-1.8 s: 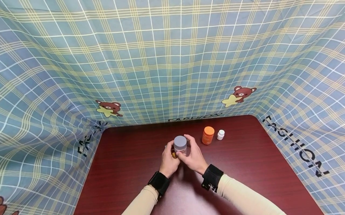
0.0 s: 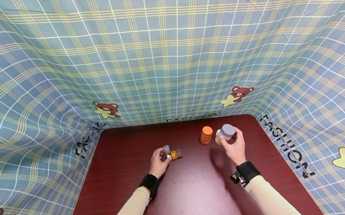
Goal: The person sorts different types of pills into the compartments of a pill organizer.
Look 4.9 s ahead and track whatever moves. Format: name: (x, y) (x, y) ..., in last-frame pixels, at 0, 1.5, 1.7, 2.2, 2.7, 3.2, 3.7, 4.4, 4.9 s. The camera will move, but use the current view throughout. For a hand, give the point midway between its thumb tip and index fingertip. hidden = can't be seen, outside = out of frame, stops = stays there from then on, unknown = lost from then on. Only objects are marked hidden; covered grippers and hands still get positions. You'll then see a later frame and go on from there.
pill bottle with gray cap: (225, 134) (224, 145) stops
right hand: (226, 133) (225, 143) (225, 143) (222, 134) (187, 148) (177, 161) (176, 164) stops

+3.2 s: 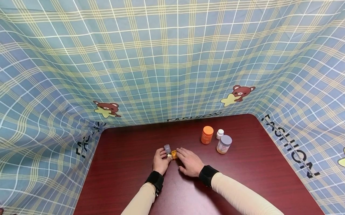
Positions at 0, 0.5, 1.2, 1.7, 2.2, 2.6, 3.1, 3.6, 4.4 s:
left hand: (167, 153) (167, 151) (166, 150) (168, 151) (169, 154) (171, 158) (171, 161) stops

